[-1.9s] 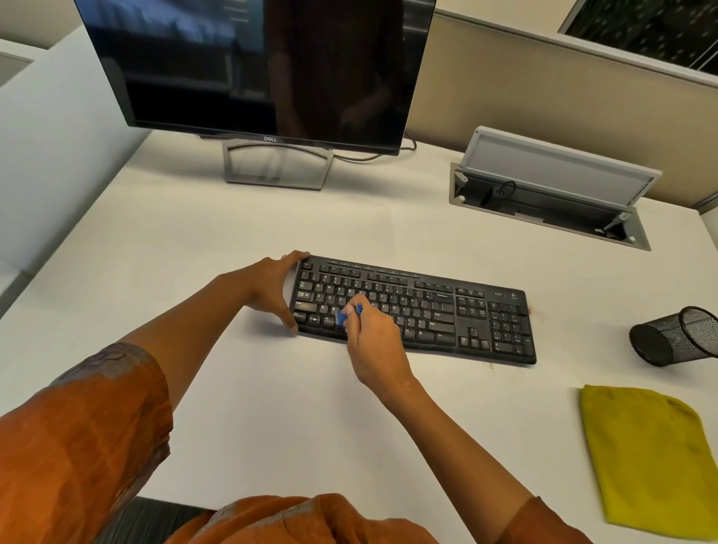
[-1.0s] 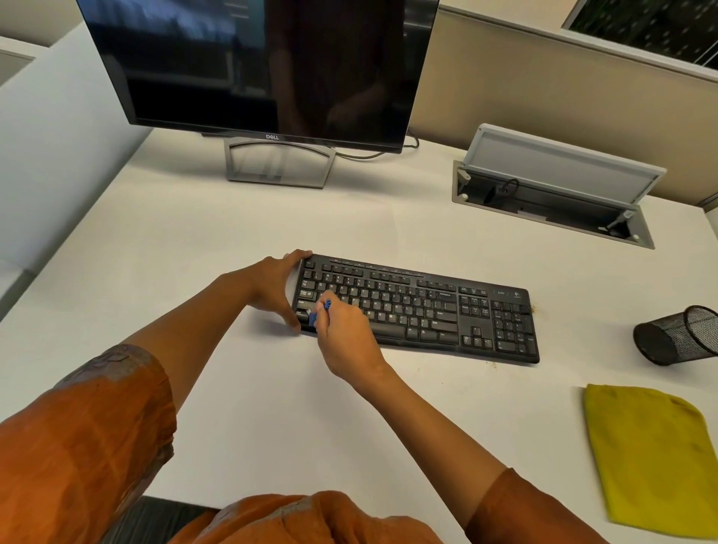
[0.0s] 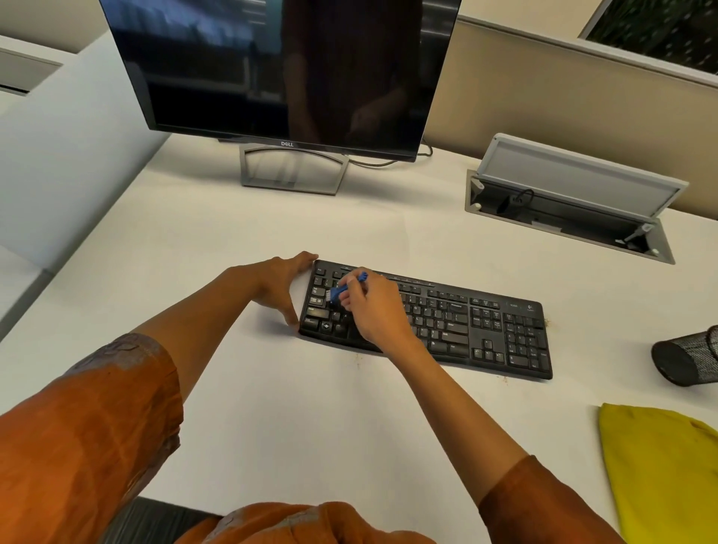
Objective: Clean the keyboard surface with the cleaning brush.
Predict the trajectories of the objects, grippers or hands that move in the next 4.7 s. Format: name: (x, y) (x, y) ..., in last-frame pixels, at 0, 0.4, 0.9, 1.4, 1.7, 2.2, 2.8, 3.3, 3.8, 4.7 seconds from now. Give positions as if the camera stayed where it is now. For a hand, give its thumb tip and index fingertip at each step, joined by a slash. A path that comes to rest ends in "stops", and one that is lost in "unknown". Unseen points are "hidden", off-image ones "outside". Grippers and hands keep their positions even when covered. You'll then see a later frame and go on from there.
small blue cleaning brush: (347, 286) (329, 295) (359, 297) (340, 288) (340, 283) (354, 288) (351, 271) (345, 273) (351, 258) (369, 257)
right hand: (350, 277)/(337, 288) (334, 293)/(332, 305) (362, 289)/(364, 301) (346, 280)/(337, 300) (343, 276)/(333, 294) (361, 277)/(352, 292) (355, 261)/(347, 278) (352, 261)/(344, 277) (354, 249)/(346, 263) (375, 252)/(366, 261)

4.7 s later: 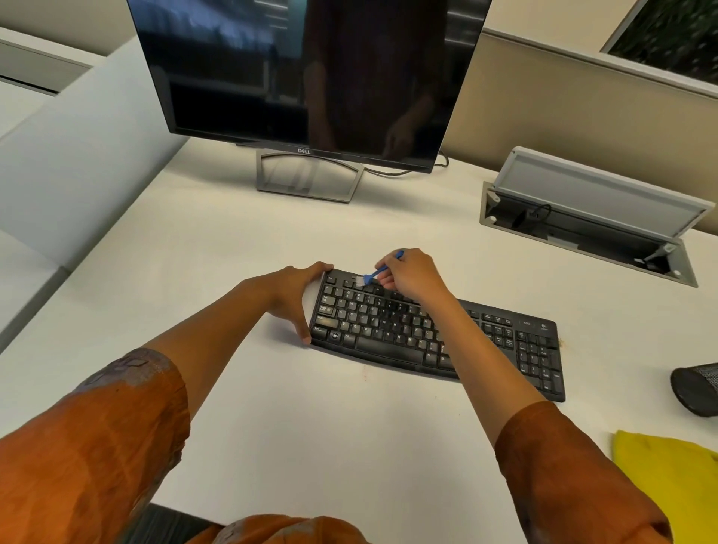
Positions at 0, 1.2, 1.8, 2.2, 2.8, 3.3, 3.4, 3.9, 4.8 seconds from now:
small blue cleaning brush: (381, 268) (500, 292) (466, 295) (476, 299) (527, 318) (557, 317) (558, 327) (545, 331) (506, 376)
left hand: (309, 344)/(330, 267) (332, 349)/(343, 269) (332, 347)/(344, 270) (333, 350)/(344, 272) (333, 350)/(343, 271) (369, 350)/(349, 263) (387, 358)/(376, 267) (396, 367)/(400, 280) (397, 370)/(401, 283)
right hand: (388, 263)/(378, 272) (506, 295)/(500, 294) (470, 290)/(462, 294) (487, 298)/(480, 296) (540, 318)/(532, 321) (567, 319)/(556, 321) (567, 326)/(557, 329) (554, 328)/(538, 331) (520, 367)/(503, 380)

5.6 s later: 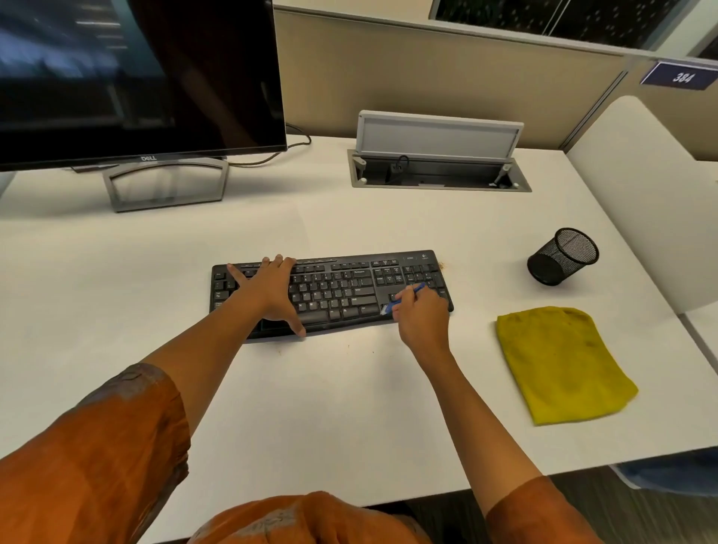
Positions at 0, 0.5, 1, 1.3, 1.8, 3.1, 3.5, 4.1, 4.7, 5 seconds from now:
small blue cleaning brush: (403, 298) (375, 311) (379, 293) (371, 297) (349, 307) (337, 300) (380, 290) (407, 306) (407, 299) (434, 293)
left hand: (305, 335)/(289, 259) (305, 336)/(290, 260) (306, 335)/(291, 260) (306, 336)/(290, 260) (306, 335)/(290, 260) (306, 334)/(292, 255) (309, 335)/(298, 252) (348, 328)/(341, 245) (348, 328)/(341, 246) (354, 330)/(352, 244)
right hand: (411, 288)/(398, 303) (388, 301)/(371, 312) (385, 286)/(375, 301) (372, 290)/(372, 306) (352, 295)/(354, 312) (342, 285)/(341, 305) (391, 279)/(378, 296) (411, 297)/(408, 312) (408, 297)/(403, 312) (437, 286)/(427, 298)

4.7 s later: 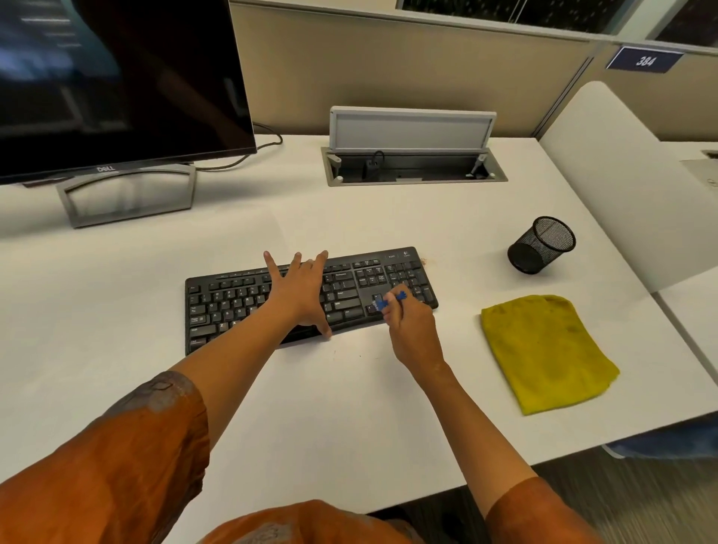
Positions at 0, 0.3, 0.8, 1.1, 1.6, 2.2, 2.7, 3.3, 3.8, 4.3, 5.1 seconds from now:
small blue cleaning brush: (390, 301) (417, 292) (404, 307) (410, 307) (418, 295) (406, 265) (399, 265) (400, 262) (412, 274) (406, 271) (416, 267)
left hand: (333, 334)/(320, 249) (339, 335)/(331, 247) (361, 327)/(347, 241) (360, 327)/(347, 242) (360, 328)/(346, 243) stops
right hand: (392, 298)/(388, 314) (420, 285)/(411, 298) (407, 298)/(399, 312) (416, 294)/(407, 310) (421, 291)/(412, 304) (410, 256)/(405, 272) (404, 252)/(400, 268) (402, 254)/(403, 272) (414, 269)/(406, 283) (406, 267)/(402, 277) (417, 266)/(411, 272)

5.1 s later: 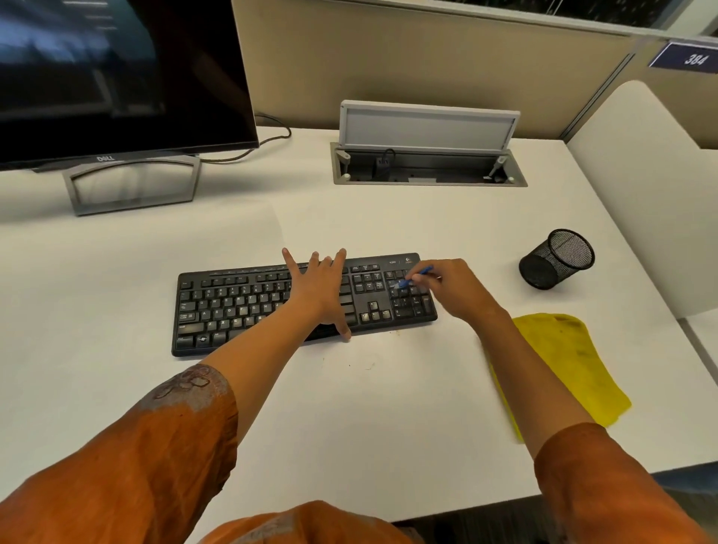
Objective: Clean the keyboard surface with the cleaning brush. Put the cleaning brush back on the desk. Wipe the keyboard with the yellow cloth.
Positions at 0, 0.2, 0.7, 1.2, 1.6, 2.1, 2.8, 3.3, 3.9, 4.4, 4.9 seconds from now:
small blue cleaning brush: (415, 276) (446, 271) (418, 269) (455, 270) (476, 254) (503, 274) (506, 279) (504, 281) stops
yellow cloth: (564, 370) (564, 370) (564, 370) (564, 370) (564, 370) (564, 370) (564, 370) (564, 370) (564, 370) (574, 381) (488, 289)
left hand: (351, 335)/(338, 247) (351, 335)/(338, 247) (351, 336)/(337, 248) (352, 335)/(339, 247) (352, 335)/(339, 247) (354, 335)/(338, 247) (355, 335)/(338, 246) (355, 336)/(338, 246) (355, 335)/(337, 245) (354, 334)/(337, 252) (328, 332)/(310, 254)
right hand: (416, 276)/(409, 281) (445, 269)/(440, 276) (426, 267)/(419, 272) (458, 262)/(454, 269) (482, 265)/(484, 259) (511, 283)/(507, 281) (508, 285)/(512, 284) (505, 288)/(515, 291) (479, 319)/(546, 313) (531, 348)/(553, 348) (471, 287)/(479, 277)

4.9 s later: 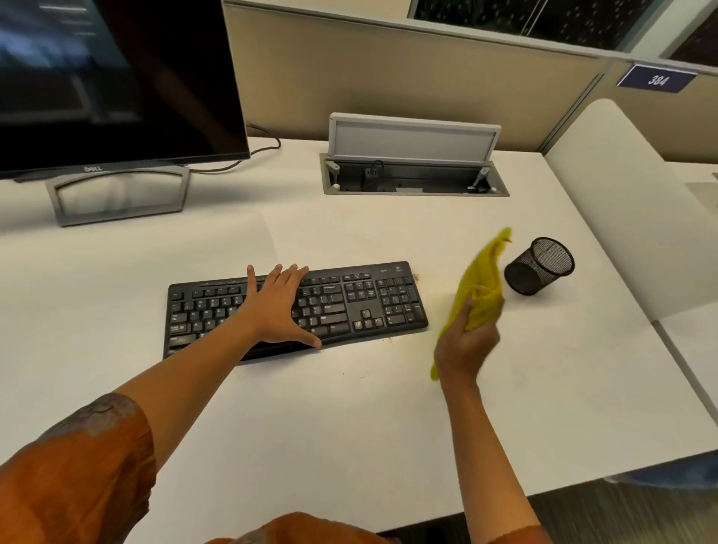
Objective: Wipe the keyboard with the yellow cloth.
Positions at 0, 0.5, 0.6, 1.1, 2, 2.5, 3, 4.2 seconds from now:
yellow cloth: (476, 295) (339, 299) (331, 302) (323, 309) (298, 308) (225, 304) (242, 322) (402, 293)
left hand: (322, 340)/(302, 263) (270, 341)/(257, 274) (258, 343)/(247, 276) (216, 378)/(190, 285) (208, 371)/(163, 276) (207, 363)/(164, 282) (208, 373)/(178, 280) (205, 376)/(179, 281)
right hand: (460, 294)/(467, 284) (284, 321)/(299, 286) (281, 326)/(299, 286) (278, 305)/(326, 265) (253, 296)/(258, 274) (179, 323)/(168, 301) (211, 358)/(194, 347) (384, 288)/(381, 270)

